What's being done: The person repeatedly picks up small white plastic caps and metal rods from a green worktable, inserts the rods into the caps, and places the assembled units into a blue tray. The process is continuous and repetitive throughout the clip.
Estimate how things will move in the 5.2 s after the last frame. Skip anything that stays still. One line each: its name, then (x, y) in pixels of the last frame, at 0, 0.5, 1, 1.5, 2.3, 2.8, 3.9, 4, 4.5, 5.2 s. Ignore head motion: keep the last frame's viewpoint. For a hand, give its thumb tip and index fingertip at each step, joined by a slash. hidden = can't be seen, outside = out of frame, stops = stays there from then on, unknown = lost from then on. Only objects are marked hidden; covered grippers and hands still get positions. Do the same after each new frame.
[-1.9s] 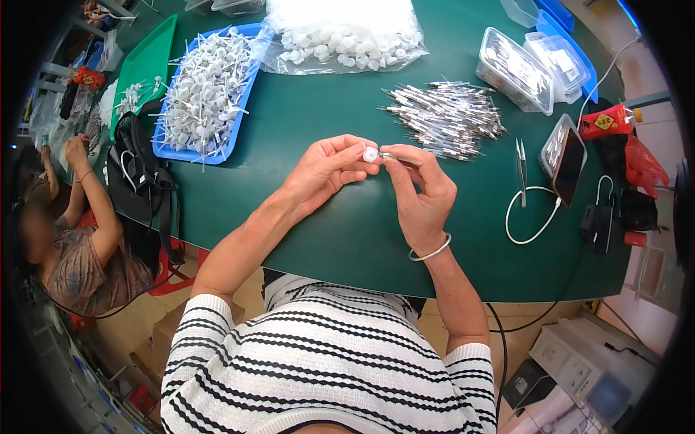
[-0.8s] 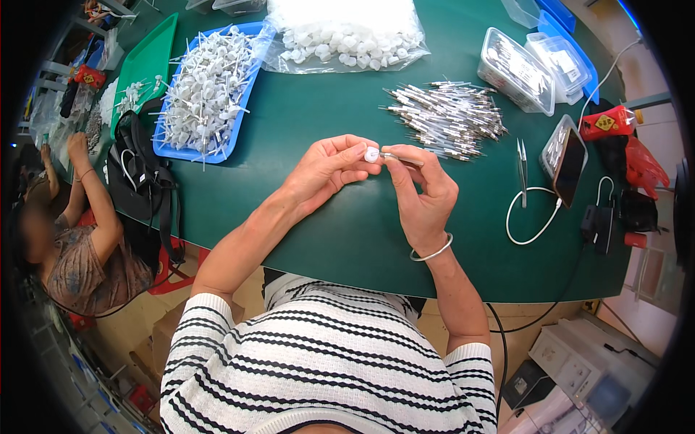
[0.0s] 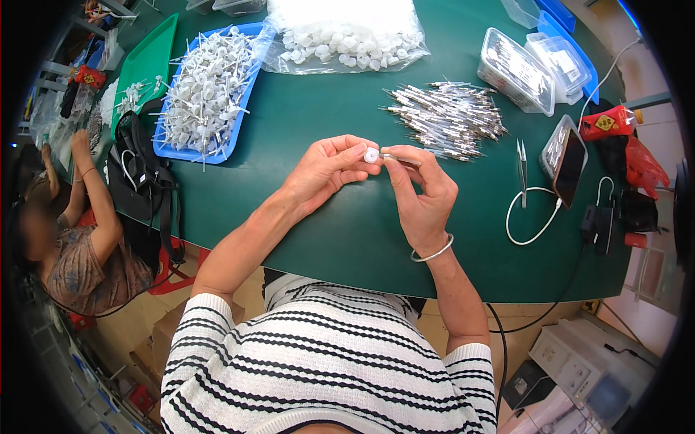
white plastic cap: (371, 155) (371, 157) (371, 158) (371, 158) (372, 152) (374, 158) (375, 172) (373, 174) (373, 194) hidden
thin metal rod: (399, 159) (397, 160) (397, 160) (397, 160) (382, 158) (382, 162) (384, 172) (382, 173) hidden hidden
right hand: (390, 163)/(394, 151) (388, 163)/(394, 152) (386, 163)/(392, 154) (386, 163)/(391, 154) (386, 164)/(387, 162) (381, 164)/(388, 168) (381, 172)/(371, 175) (380, 174)/(370, 178) (378, 188)/(370, 198) (424, 150)/(425, 146)

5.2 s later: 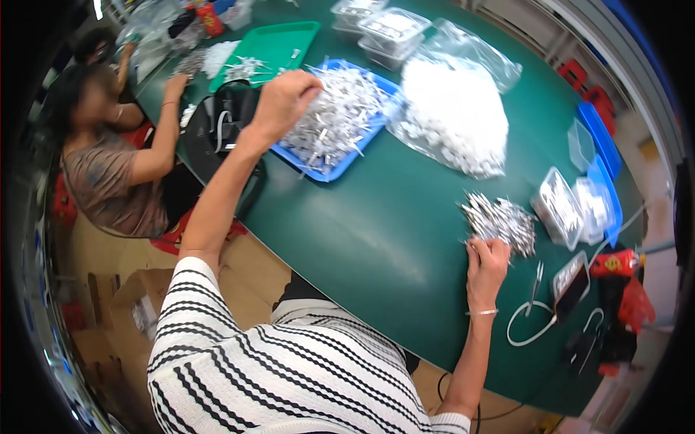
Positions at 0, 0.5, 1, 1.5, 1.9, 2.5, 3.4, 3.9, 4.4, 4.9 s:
thin metal rod: hidden hidden (481, 244) (477, 239) (474, 240) (470, 242) stops
left hand: (317, 91)/(317, 86) (365, 123)/(370, 116) (409, 134)/(406, 130) (443, 225)/(448, 222) (442, 229)/(448, 227) stops
right hand: (474, 247)/(476, 245) (496, 245)/(498, 240) (483, 247)/(481, 235) (473, 241)/(474, 233) (468, 241)/(470, 235) (462, 242)/(465, 237) stops

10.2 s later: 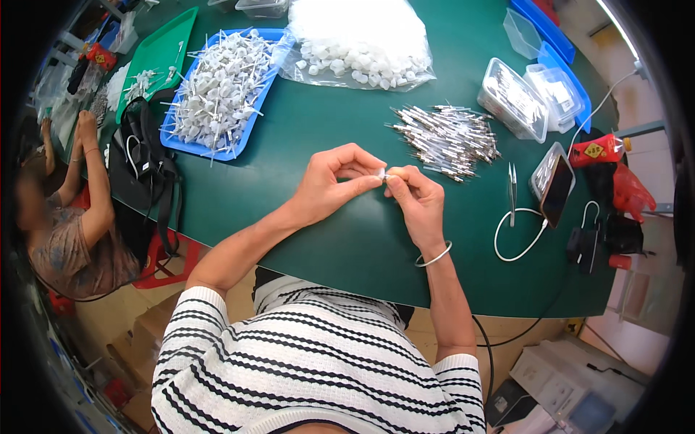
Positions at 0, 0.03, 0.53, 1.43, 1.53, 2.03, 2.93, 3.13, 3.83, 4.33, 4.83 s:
white plastic cap: (382, 175) (384, 175) (386, 182) (384, 194) (384, 193) (384, 190) (384, 189) (380, 190) (283, 109) hidden hidden
left hand: (375, 182)/(379, 166) (376, 182)/(381, 165) (374, 183)/(377, 174) (388, 187)/(385, 187) (386, 186)/(384, 186) (375, 179)/(379, 177) (380, 185)/(377, 183) (380, 180)/(377, 185) (277, 101)/(278, 100) (256, 72)/(257, 62) (356, 83)/(356, 79)
right hand: (389, 178)/(384, 180) (392, 177)/(384, 179) (397, 182)/(383, 193) (398, 188)/(384, 203) (398, 187)/(383, 201) (397, 186)/(384, 199) (398, 185)/(385, 199) (396, 185)/(383, 199) (454, 173)/(455, 166) (455, 167)/(459, 160) (443, 159)/(442, 153)

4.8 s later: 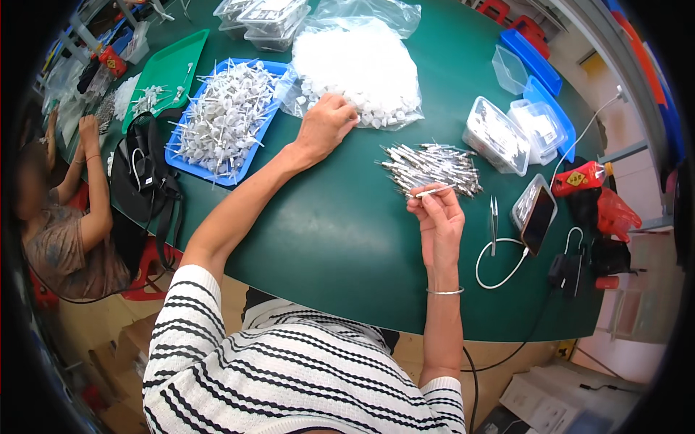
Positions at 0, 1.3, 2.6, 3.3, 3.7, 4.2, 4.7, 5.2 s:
thin metal rod: (430, 192) (412, 200) (406, 202) (402, 205) stops
left hand: (353, 122)/(353, 117) (371, 200)/(382, 194) (370, 196)/(378, 196) stops
right hand: (428, 196)/(428, 189) (402, 200)/(405, 195) (396, 202)/(397, 200) (389, 205)/(392, 201) unknown

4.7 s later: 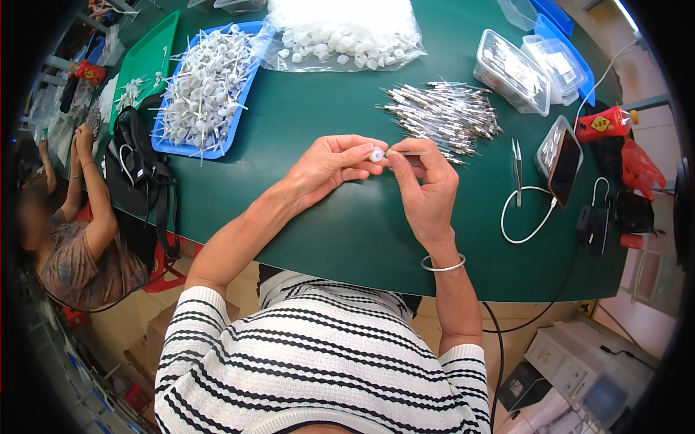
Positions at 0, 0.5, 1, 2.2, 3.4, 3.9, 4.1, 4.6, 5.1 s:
thin metal rod: (405, 153) (403, 154) (401, 156) (399, 156) (398, 156) (388, 155) stops
left hand: (369, 145)/(382, 148) (369, 145)/(382, 148) (370, 147)/(383, 149) (371, 149)/(382, 150) (372, 150)/(382, 150) (370, 151)/(377, 139) (370, 154)/(377, 139) (368, 155)/(375, 143) (369, 161)/(373, 150)
right hand: (391, 155)/(396, 150) (389, 156)/(396, 151) (389, 157)/(394, 152) (390, 158)/(398, 155) (388, 160)/(393, 156) (396, 162)/(396, 149) (394, 161)/(397, 158) (389, 159)/(397, 162) (388, 161)/(395, 166)

